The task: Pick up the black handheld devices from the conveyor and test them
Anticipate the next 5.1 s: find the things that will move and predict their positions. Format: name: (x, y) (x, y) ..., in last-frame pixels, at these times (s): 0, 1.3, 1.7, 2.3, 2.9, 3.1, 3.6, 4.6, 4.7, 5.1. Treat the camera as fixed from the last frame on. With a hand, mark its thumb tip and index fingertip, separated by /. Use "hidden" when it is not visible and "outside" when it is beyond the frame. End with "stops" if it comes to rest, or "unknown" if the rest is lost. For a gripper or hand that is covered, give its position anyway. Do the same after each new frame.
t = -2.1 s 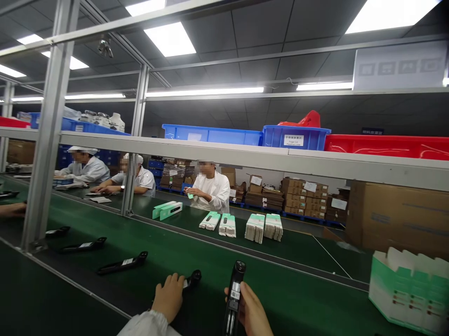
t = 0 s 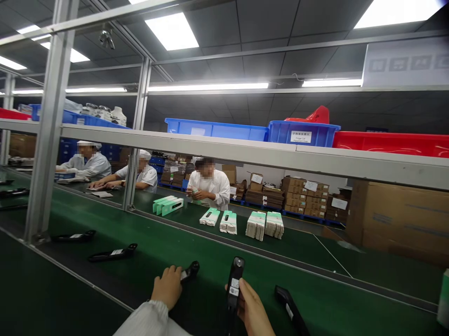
black handheld thermometer: (234, 291) (299, 313) stops
black handheld thermometer: (184, 274) (232, 290) (233, 295) (238, 288) (238, 292) (254, 298) (309, 321) stops
black handheld thermometer: (112, 253) (112, 253) (112, 253) (112, 253) (112, 253) (178, 278) (218, 279) (238, 293) (239, 293) (237, 299)
left hand: (176, 282)/(184, 272) (227, 272)/(232, 270) (211, 264)/(223, 273) (224, 274)/(227, 283) (186, 284)/(195, 259) (166, 289)/(178, 271) (215, 261)/(223, 267) (223, 268)/(228, 267) (214, 263)/(221, 268) (207, 262)/(213, 269)
right hand: (242, 277)/(231, 279) (243, 273)/(232, 273) (240, 277)/(230, 277) (234, 295)/(234, 289) (239, 287)/(236, 275) (235, 287)/(232, 278) (239, 277)/(236, 275) (243, 272)/(233, 272) (242, 273)/(232, 276) (242, 274)/(231, 283)

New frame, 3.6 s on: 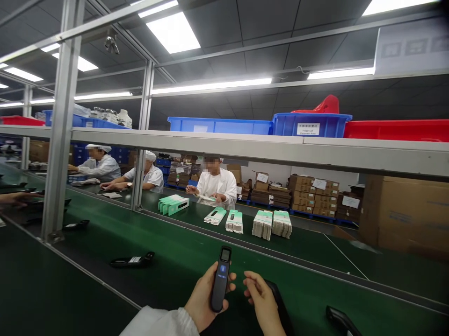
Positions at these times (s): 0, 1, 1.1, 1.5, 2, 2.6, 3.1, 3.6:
black handheld thermometer: (221, 278) (242, 292) (243, 292) (243, 299) (248, 291) (266, 301) (290, 314) (290, 314)
black handheld thermometer: (132, 260) (132, 260) (132, 260) (132, 260) (132, 260) (205, 275) (218, 280) (231, 271)
left hand: (221, 260)/(229, 266) (229, 267)/(234, 266) (219, 261)/(228, 267) (213, 261)/(219, 268) (214, 270)/(217, 266) (205, 281)/(211, 275) (218, 257)/(228, 269) (239, 278)/(232, 256)
right hand: (246, 276)/(243, 275) (249, 271)/(240, 272) (249, 272)/(238, 275) (248, 274)/(238, 283) (248, 293)/(249, 281) (242, 286)/(239, 281) (244, 278)/(241, 277) (251, 269)/(239, 269)

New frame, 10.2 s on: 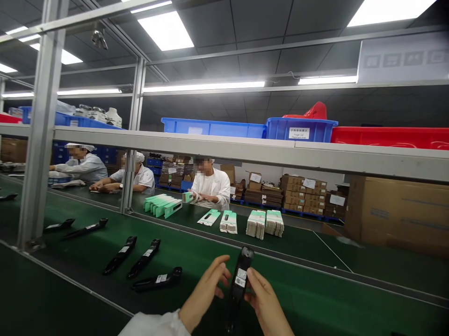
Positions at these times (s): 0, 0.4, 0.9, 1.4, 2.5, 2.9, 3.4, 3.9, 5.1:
black handheld thermometer: (239, 283) (242, 285) (248, 286) (263, 291) (307, 311) stops
black handheld thermometer: (157, 280) (180, 281) (219, 286) (228, 292) (239, 293) (246, 290) (291, 304) (386, 333) (386, 333)
black handheld thermometer: (144, 259) (144, 259) (144, 259) (144, 259) (202, 269) (222, 290) (237, 279) (238, 290) hidden
black handheld thermometer: (120, 255) (120, 255) (120, 255) (120, 255) (120, 255) (120, 255) (120, 255) (194, 274) (234, 281)
left hand: (223, 269)/(228, 259) (166, 288)/(181, 277) (218, 264)/(227, 275) (226, 271)/(235, 276) (199, 282)/(201, 268) (222, 268)/(231, 279) (244, 289)/(235, 271) (200, 297)/(201, 275) (238, 287)/(234, 275)
right hand: (247, 269)/(238, 271) (249, 268)/(240, 276) (254, 267)/(243, 272) (261, 297)/(260, 288) (248, 278)/(237, 281) (241, 293)/(242, 292) (246, 273)/(235, 275) (247, 277)/(240, 277) (244, 276)/(237, 275)

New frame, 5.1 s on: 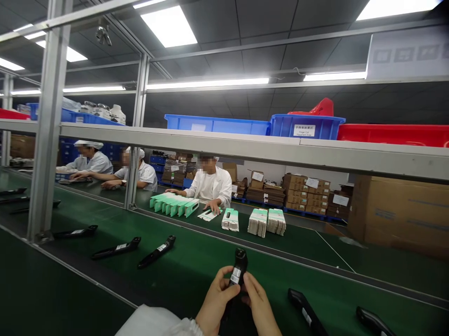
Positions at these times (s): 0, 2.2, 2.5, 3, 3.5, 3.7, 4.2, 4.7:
black handheld thermometer: (236, 276) hidden hidden (288, 305) stops
black handheld thermometer: (156, 252) (228, 289) (236, 273) (239, 288) (243, 297) (244, 286) (252, 285) (262, 285)
black handheld thermometer: (116, 249) (116, 249) (116, 249) (116, 249) (214, 272) (224, 284) (235, 270) (241, 286)
left hand: (239, 282)/(235, 270) (226, 266)/(235, 278) (243, 282)/(235, 267) (193, 273)/(196, 250) (212, 264)/(217, 268) (220, 264)/(230, 272) (238, 279)/(233, 267) (222, 264)/(226, 265)

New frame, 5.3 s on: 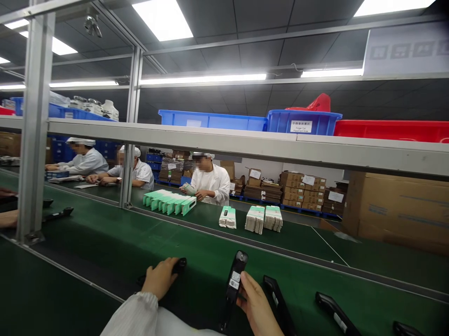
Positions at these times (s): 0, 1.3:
black handheld thermometer: (173, 268) (230, 268)
left hand: (171, 272)/(181, 260) (237, 277)/(230, 258)

